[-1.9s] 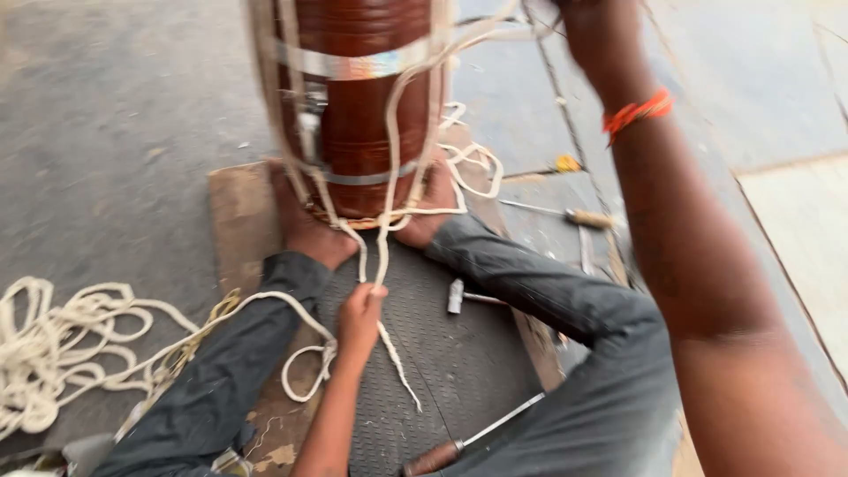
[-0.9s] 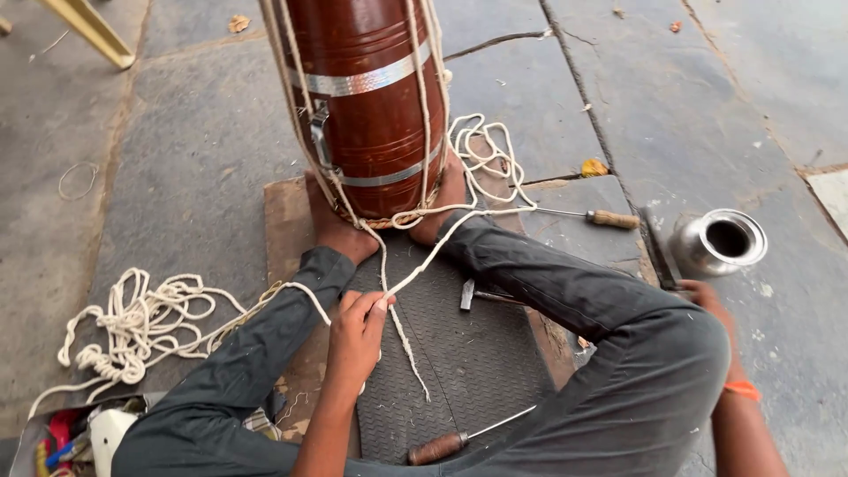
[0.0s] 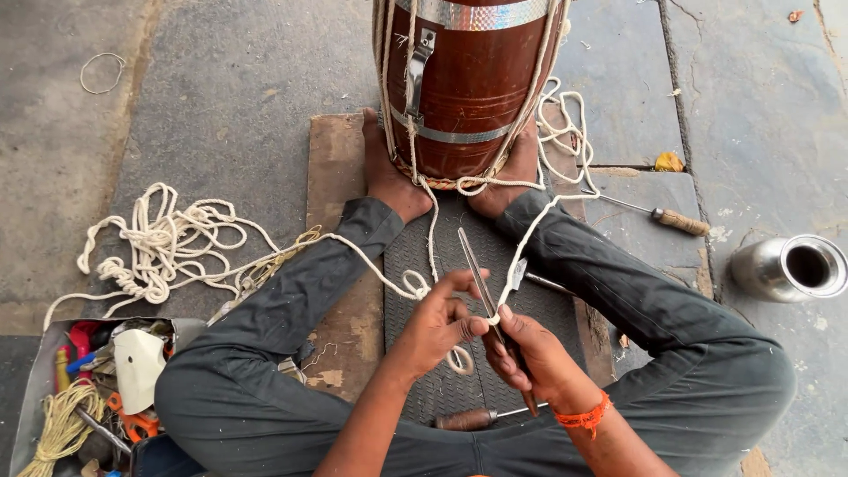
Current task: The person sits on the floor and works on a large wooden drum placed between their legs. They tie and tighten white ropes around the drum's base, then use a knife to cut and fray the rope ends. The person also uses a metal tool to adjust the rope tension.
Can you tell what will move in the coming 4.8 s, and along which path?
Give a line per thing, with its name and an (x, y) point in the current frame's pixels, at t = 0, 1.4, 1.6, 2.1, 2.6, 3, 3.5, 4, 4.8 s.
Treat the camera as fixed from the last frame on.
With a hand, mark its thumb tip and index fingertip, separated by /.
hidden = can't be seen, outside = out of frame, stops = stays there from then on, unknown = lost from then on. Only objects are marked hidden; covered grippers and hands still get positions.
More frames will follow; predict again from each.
metal scissors: (498, 325) hidden hidden (609, 229) (644, 236) stops
small metal hammer: (533, 278) (533, 278) (533, 278) (533, 278) (533, 278) (533, 278) (533, 278) (507, 266) (501, 305)
tangled pile of white rope: (166, 248) (171, 278) (197, 252) outside (87, 249) stops
long white lacing rope: (497, 315) (461, 253) (461, 253) (461, 253) (468, 203) (488, 316) (378, 348) (291, 336) (490, 365)
left hand: (482, 323)/(482, 292) (56, 182)/(50, 178) (186, 254)/(150, 233) (245, 118)/(290, 114) (444, 238)/(436, 210) (466, 264)/(476, 258) (362, 244)/(377, 244) (249, 277)/(254, 254) (477, 270)/(464, 233)

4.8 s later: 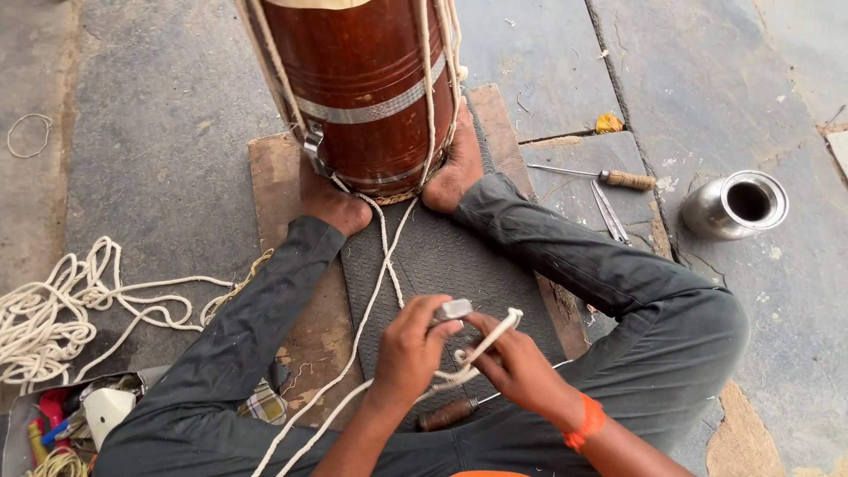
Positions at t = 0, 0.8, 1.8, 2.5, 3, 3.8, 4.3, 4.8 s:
small metal hammer: (454, 313) (610, 200) (550, 206) stops
long white lacing rope: (464, 364) (459, 334) (414, 319) (405, 334) (423, 288) (357, 351) (484, 286) (348, 312)
left hand: (427, 279)/(408, 244) (423, 239)/(410, 232) (385, 260)/(385, 259) (327, 191)/(284, 154) (327, 177)/(265, 120) (319, 169)/(299, 116) (316, 186)/(251, 121) (323, 180)/(249, 119)
right hand: (480, 367)/(473, 337) (607, 213)/(618, 209) (399, 194)/(404, 213) (407, 236)/(409, 225) (443, 244)/(449, 249) (403, 203)/(410, 190) (547, 341)/(541, 346) (404, 208)/(412, 191)

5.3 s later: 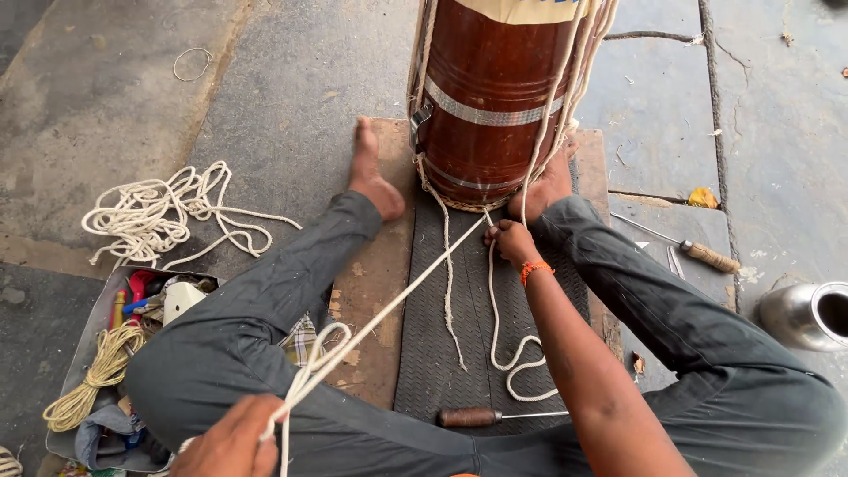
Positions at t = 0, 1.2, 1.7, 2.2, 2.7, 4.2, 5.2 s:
long white lacing rope: (384, 318) (516, 355) (534, 352) (548, 365) (523, 338) (557, 355) (565, 377)
left hand: (382, 134)/(354, 126) (430, 151)/(429, 120) (453, 189)/(436, 138) (460, 174)/(435, 124) (443, 152)/(449, 139) (460, 160)/(447, 125) (539, 318)/(533, 333)
right hand: (493, 227)/(488, 235) (534, 339)/(540, 321) (501, 243)/(496, 254) (567, 381)/(573, 374) (493, 214)/(490, 217) (567, 357)/(571, 370) (593, 344)/(590, 330)

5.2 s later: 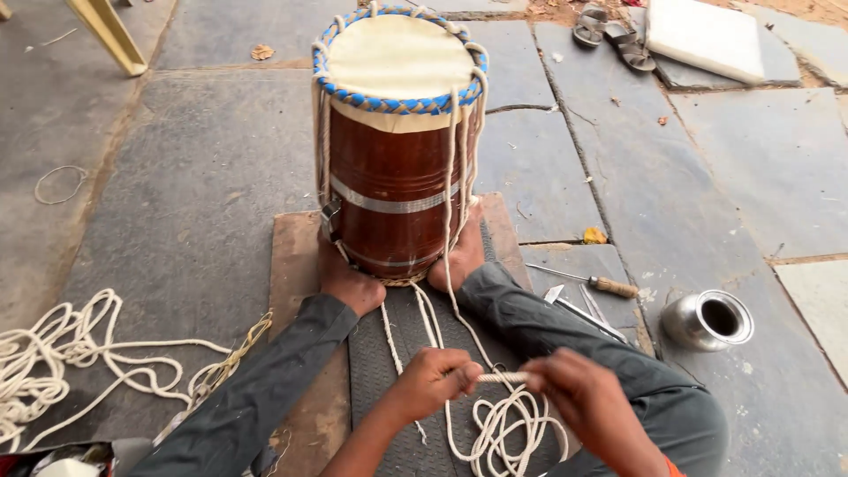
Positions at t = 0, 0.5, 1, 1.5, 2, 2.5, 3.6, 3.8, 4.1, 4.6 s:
long white lacing rope: (510, 421) (507, 404) (493, 418) (499, 423) (497, 418) (493, 420) (513, 401) (517, 399) (503, 409) (507, 423)
left hand: (477, 366)/(475, 380) (444, 370)/(445, 372) (440, 366)/(439, 349) (444, 358)/(440, 352) (433, 352)/(440, 348) (439, 360)/(437, 351) (458, 395)/(450, 388) (441, 365)/(433, 356) (446, 344)/(461, 356) (454, 350)/(462, 357)
right hand: (530, 382)/(526, 369) (455, 352)/(454, 340) (443, 364)/(445, 358) (448, 349)/(448, 353) (445, 354)/(452, 348) (464, 341)/(466, 351) (461, 380)/(456, 402) (461, 419)/(454, 442) (470, 443)/(468, 468) outside

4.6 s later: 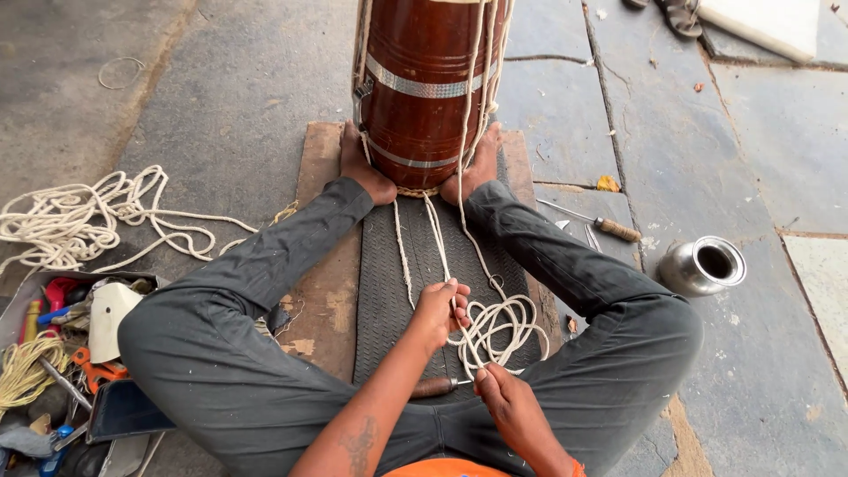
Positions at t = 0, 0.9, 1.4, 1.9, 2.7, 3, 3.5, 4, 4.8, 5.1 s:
wooden drum: (427, 86) (427, 86) (451, 71) (405, 74) (437, 81) (417, 84) stops
long white lacing rope: (497, 334) (479, 332) (537, 288) (533, 314) (538, 279) (525, 302) (509, 306) (501, 293) (491, 296) (483, 319)
left hand: (454, 276)/(460, 284) (351, 281)/(367, 287) (456, 69)/(449, 59) outside outside (394, 168)/(403, 162) (422, 278)/(425, 268) (415, 281)/(414, 278) (415, 299)/(415, 278) (417, 305)/(424, 302)
right hand: (482, 370)/(483, 391) (431, 262)/(435, 252) (414, 245)/(409, 250) (418, 228)/(423, 239) (446, 269)/(456, 279) (446, 279)/(454, 286) (429, 278)/(431, 268) (421, 285)/(420, 284) (423, 305)/(423, 297) (425, 289)/(422, 279)

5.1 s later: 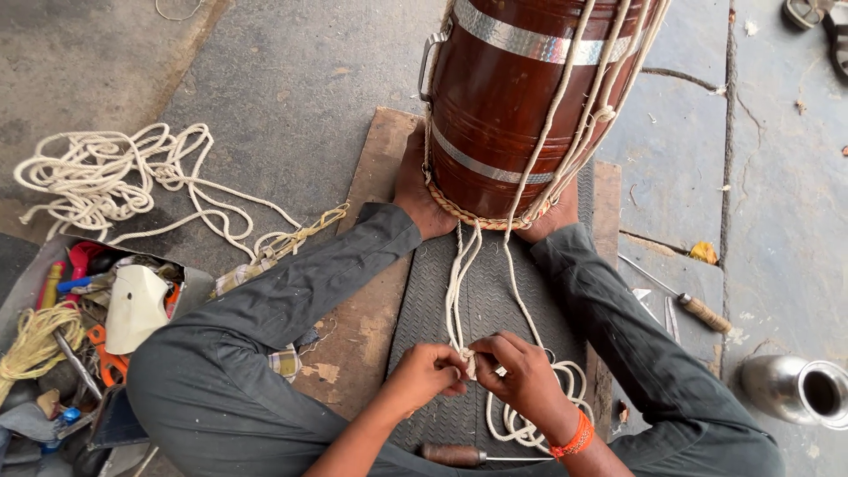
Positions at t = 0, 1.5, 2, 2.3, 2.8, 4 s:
long white lacing rope: (537, 411) (528, 381) (537, 369) (532, 388) (560, 391) (558, 391)
left hand: (461, 363)/(469, 359) (447, 265)/(442, 266) (444, 228)/(448, 238) (380, 283)/(383, 288) (457, 277)/(456, 283) (453, 196)/(460, 220)
right hand: (477, 358)/(475, 346) (491, 231)/(494, 229) (631, 351)/(628, 353) (478, 235)/(487, 230) (502, 339)/(495, 352) (480, 360)/(472, 359)

